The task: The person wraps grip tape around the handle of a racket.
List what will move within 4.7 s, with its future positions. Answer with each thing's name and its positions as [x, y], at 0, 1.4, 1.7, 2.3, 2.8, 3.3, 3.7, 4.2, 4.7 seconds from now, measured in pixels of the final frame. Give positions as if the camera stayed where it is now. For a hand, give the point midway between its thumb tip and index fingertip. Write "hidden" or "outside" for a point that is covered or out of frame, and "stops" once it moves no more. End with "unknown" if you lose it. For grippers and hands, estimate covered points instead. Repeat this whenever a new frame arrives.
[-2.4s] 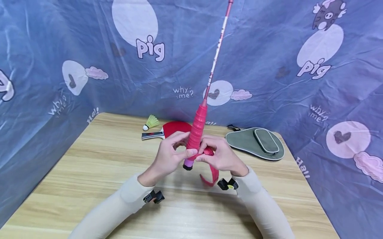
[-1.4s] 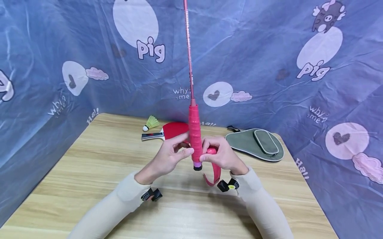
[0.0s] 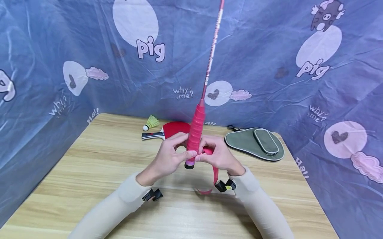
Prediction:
pink badminton racket: [213, 52] [210, 49] [209, 49] [201, 46] [193, 47] [196, 47] [191, 46] [195, 45] [216, 46]

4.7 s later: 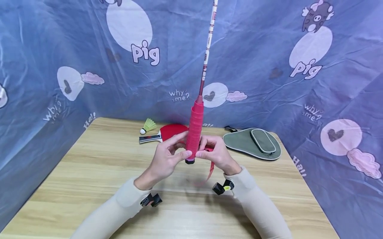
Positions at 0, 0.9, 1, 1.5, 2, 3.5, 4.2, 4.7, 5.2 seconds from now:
pink badminton racket: [208, 48] [190, 45] [189, 45] [192, 46] [192, 47] [197, 47] [172, 50] [183, 48] [199, 48]
red grip tape: [195, 132] [188, 128] [188, 127] [190, 128] [190, 128] [192, 129] [187, 132] [189, 130] [191, 129]
right hand: [201, 155] [198, 155] [198, 155] [198, 155] [200, 163] [199, 159] [201, 156] [200, 158] [198, 158]

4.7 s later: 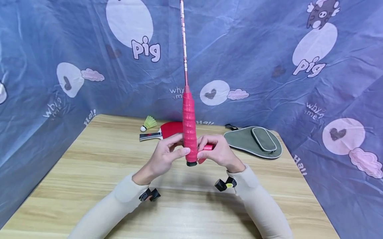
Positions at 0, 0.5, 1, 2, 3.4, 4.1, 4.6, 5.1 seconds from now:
pink badminton racket: [184, 44] [200, 44] [210, 47] [183, 46] [188, 42] [161, 45] [146, 52] [145, 49]
red grip tape: [190, 128] [192, 127] [195, 127] [190, 132] [190, 129] [184, 127] [180, 129] [179, 127]
left hand: [195, 144] [200, 146] [200, 146] [196, 147] [195, 145] [197, 145] [195, 143] [192, 137]

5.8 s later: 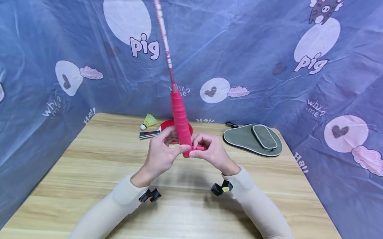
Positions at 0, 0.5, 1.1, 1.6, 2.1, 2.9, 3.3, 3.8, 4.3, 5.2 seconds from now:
pink badminton racket: [166, 42] [207, 45] [203, 45] [193, 46] [177, 44] [182, 41] [157, 45] [180, 42] [149, 49] [168, 44]
red grip tape: [182, 124] [191, 126] [190, 127] [189, 128] [187, 124] [189, 124] [182, 123] [188, 125] [181, 125] [183, 123]
right hand: [195, 153] [195, 156] [197, 161] [198, 159] [200, 154] [200, 153] [200, 153] [201, 152] [202, 150] [198, 153]

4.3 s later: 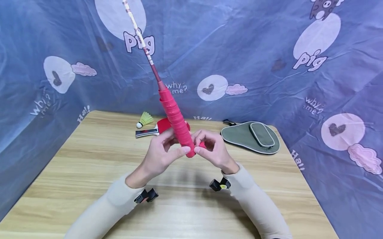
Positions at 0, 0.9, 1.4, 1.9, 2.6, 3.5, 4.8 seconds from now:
pink badminton racket: [142, 42] [163, 38] [179, 40] [186, 41] [171, 39] [165, 41] [158, 39]
red grip tape: [177, 123] [180, 121] [184, 123] [186, 124] [183, 122] [180, 121] [177, 121]

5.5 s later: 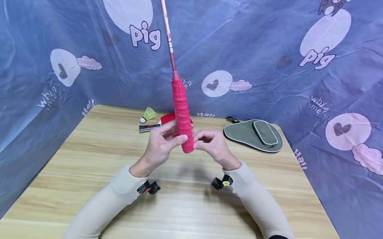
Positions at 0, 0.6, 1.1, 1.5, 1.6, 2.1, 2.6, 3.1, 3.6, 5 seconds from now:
pink badminton racket: [168, 32] [176, 34] [189, 43] [230, 54] [253, 65] [240, 107] [218, 125] [209, 145] [197, 164] hidden
red grip tape: [183, 116] [182, 116] [183, 123] [182, 130] [183, 137] [163, 146] [144, 150] [136, 157] [131, 168] hidden
left hand: [191, 128] [187, 126] [186, 134] [180, 144] [178, 148] [156, 154] [133, 156] [123, 161] [118, 169] unknown
right hand: [194, 145] [187, 143] [191, 140] [219, 117] [233, 106] [300, 95] [328, 114] [304, 142] [279, 169] unknown

